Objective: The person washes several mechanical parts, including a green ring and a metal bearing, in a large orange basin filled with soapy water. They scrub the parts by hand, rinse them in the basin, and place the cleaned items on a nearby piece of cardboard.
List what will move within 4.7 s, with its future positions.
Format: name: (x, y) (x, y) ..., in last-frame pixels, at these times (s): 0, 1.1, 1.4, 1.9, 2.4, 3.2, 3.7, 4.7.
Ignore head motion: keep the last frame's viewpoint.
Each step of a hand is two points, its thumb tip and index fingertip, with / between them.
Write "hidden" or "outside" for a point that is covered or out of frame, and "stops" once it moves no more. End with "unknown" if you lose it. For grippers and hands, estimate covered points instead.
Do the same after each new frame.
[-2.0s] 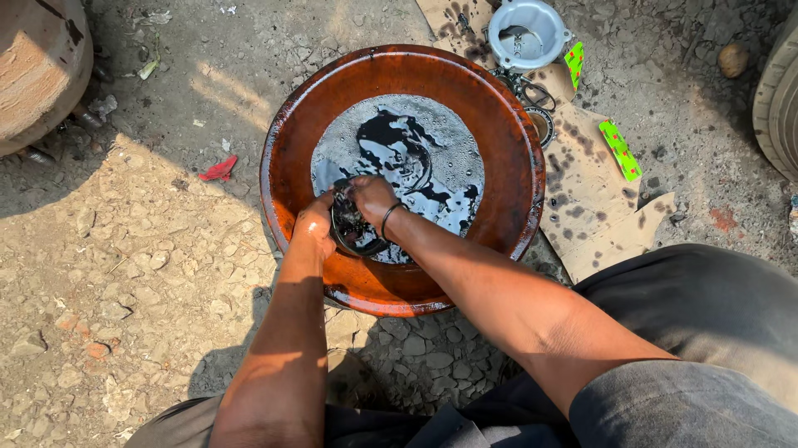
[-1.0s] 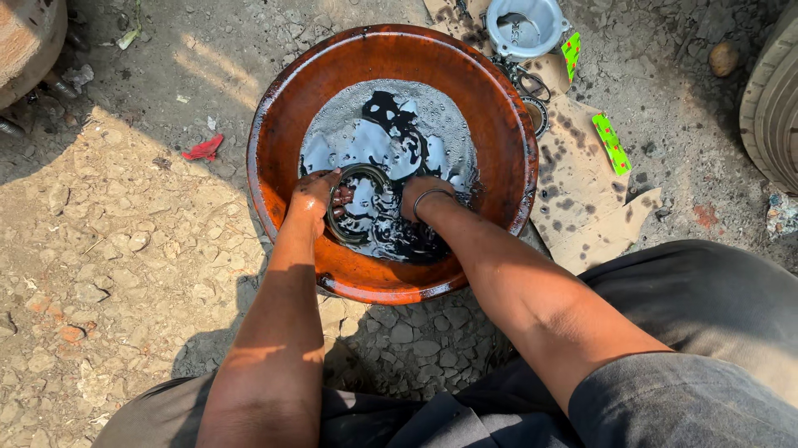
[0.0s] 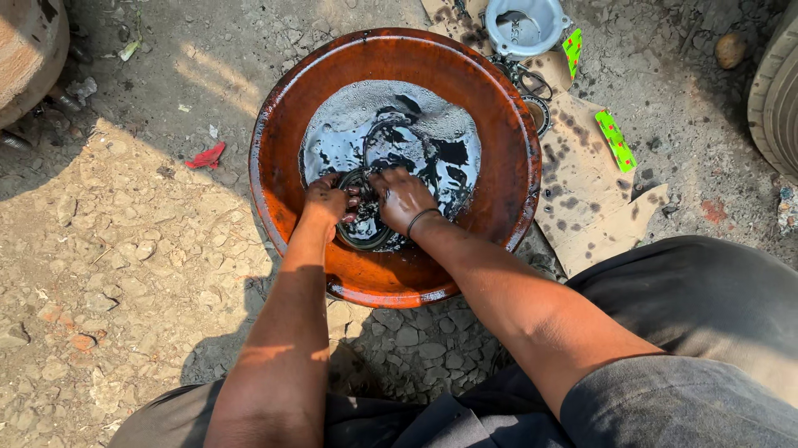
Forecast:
green-rimmed metal ring: (364, 212) (350, 209) (358, 192) (372, 189) (327, 184) (374, 172) (393, 164) (380, 185)
left hand: (347, 195)/(347, 174) (342, 175)/(337, 164) (337, 176)/(344, 152) (362, 202)/(349, 182) (313, 134)/(334, 158) (344, 135)/(369, 159) (376, 139)/(390, 177) (361, 146)/(373, 188)
right hand: (387, 201)/(377, 182) (402, 201)/(404, 206) (415, 216)/(416, 199) (420, 218)/(421, 214) (388, 218)/(388, 214) (382, 125)/(375, 117) (391, 136)/(389, 136) (371, 142)/(373, 145)

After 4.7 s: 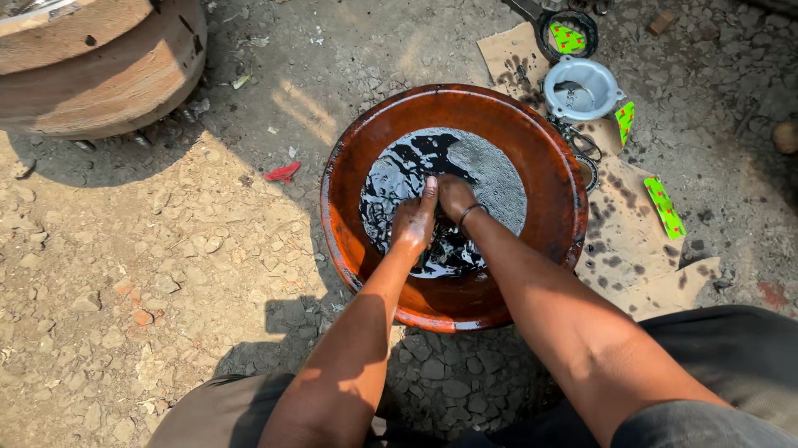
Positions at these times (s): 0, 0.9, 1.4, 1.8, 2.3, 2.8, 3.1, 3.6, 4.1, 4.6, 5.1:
green-rimmed metal ring: (435, 218) (412, 230) (419, 210) (410, 214) (404, 207) (387, 202) (415, 203) (411, 210) (402, 209) (399, 206) (392, 225)
left hand: (429, 179)/(428, 220) (405, 168)/(418, 208) (414, 170)/(416, 210) (391, 167)/(408, 191) (377, 164)/(411, 188) (367, 160)/(397, 170) (398, 161)/(414, 174) (396, 160)/(408, 164) (385, 158)/(401, 172) (381, 156)/(390, 178) (383, 168)/(399, 191)
right hand: (433, 179)/(434, 183) (418, 197)/(411, 186) (427, 186)/(423, 178) (466, 224)/(481, 205) (445, 260)/(446, 251) (405, 202)/(402, 196) (425, 176)/(429, 163) (422, 207)/(415, 187) (411, 219)/(404, 213) (406, 212)/(398, 207) (408, 223)/(402, 217)

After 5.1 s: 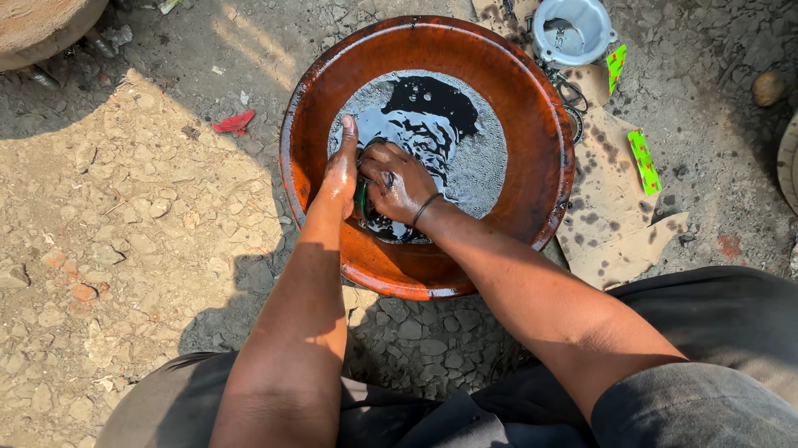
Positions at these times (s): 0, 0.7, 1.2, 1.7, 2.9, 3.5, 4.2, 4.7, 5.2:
green-rimmed metal ring: (362, 183) (382, 186) (374, 186) (380, 181) (382, 184) (374, 158) (390, 171) (388, 165) (378, 161)
left hand: (347, 117)/(367, 143) (366, 126)/(388, 156) (353, 117)/(376, 141) (357, 115)/(375, 129) (386, 151)/(391, 164) (387, 177)/(357, 148) (406, 193)/(397, 184) (400, 174)/(391, 167) (393, 169)/(390, 161)
right hand: (379, 181)/(373, 174) (395, 148)/(389, 146) (384, 161)/(382, 149) (383, 171)/(384, 166) (424, 172)/(435, 169) (421, 223)/(425, 218) (396, 138)/(401, 124) (387, 138)/(388, 136) (377, 142)/(381, 135)

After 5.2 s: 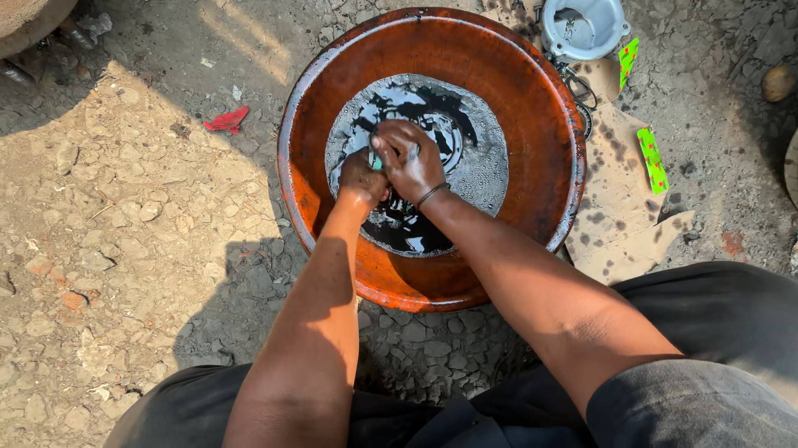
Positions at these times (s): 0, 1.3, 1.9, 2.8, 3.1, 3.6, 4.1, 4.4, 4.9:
green-rimmed metal ring: (375, 159) (362, 180) (357, 165) (394, 167) (390, 170) (377, 165) (369, 165) (364, 170) (362, 172)
left hand: (389, 167)/(386, 159) (371, 158)/(367, 165) (376, 173)/(366, 159) (394, 184)/(386, 170) (400, 190)/(396, 183) (396, 182)/(392, 178) (387, 181)/(381, 170) (387, 182)/(381, 177) (380, 184)/(378, 172)
right hand: (375, 141)/(379, 134) (416, 176)/(431, 181) (409, 228)/(409, 209) (398, 136)/(408, 128) (397, 142)/(405, 138) (381, 138)/(390, 134) (373, 145)/(382, 138) (374, 173)/(372, 162) (361, 166)/(367, 156)

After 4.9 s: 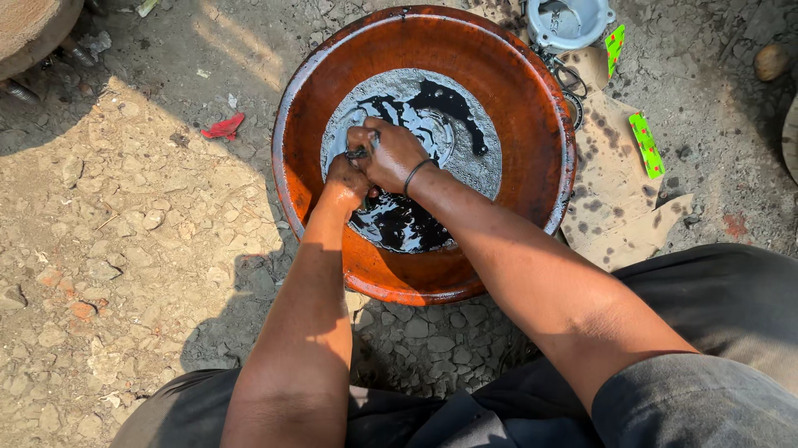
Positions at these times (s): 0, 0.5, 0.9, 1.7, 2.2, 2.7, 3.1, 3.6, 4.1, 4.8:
left hand: (380, 179)/(378, 168) (335, 125)/(375, 144) (330, 112)/(377, 143) (376, 148)/(372, 148) (387, 167)/(376, 156) (329, 113)/(374, 157) (325, 112)/(362, 135) (336, 113)/(359, 131) (344, 116)/(371, 148) (328, 110)/(363, 138)
right hand: (360, 162)/(365, 152) (361, 159)/(366, 149) (371, 133)/(380, 123) (412, 200)/(419, 184) (418, 214)/(412, 200) (406, 189)/(401, 177) (365, 181)/(357, 167) (373, 168)/(367, 156) (386, 150)/(381, 140) (365, 183)/(364, 181)

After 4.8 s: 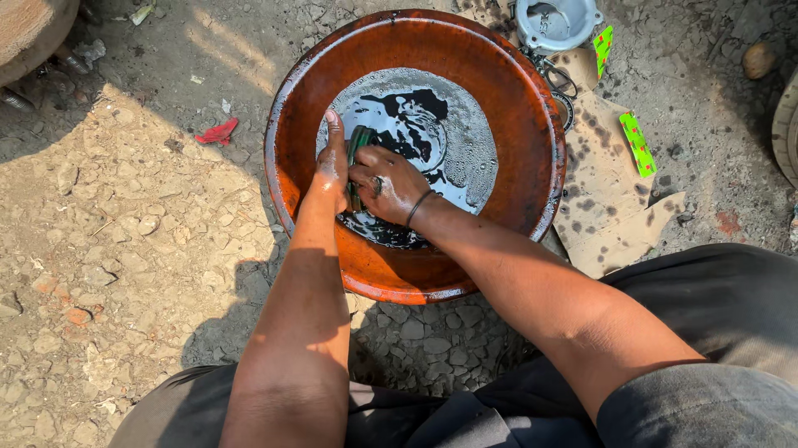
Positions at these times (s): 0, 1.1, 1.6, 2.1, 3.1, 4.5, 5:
left hand: (326, 112)/(363, 140) (343, 119)/(363, 150) (361, 151)/(351, 149) (386, 171)/(375, 163) (325, 111)/(348, 129) (339, 116)/(366, 144) (380, 151)/(380, 162)
right hand: (365, 185)/(364, 183) (368, 172)/(365, 162) (414, 193)/(424, 177) (409, 210)/(410, 206) (370, 183)/(360, 171) (380, 157)/(372, 152) (415, 180)/(425, 179)

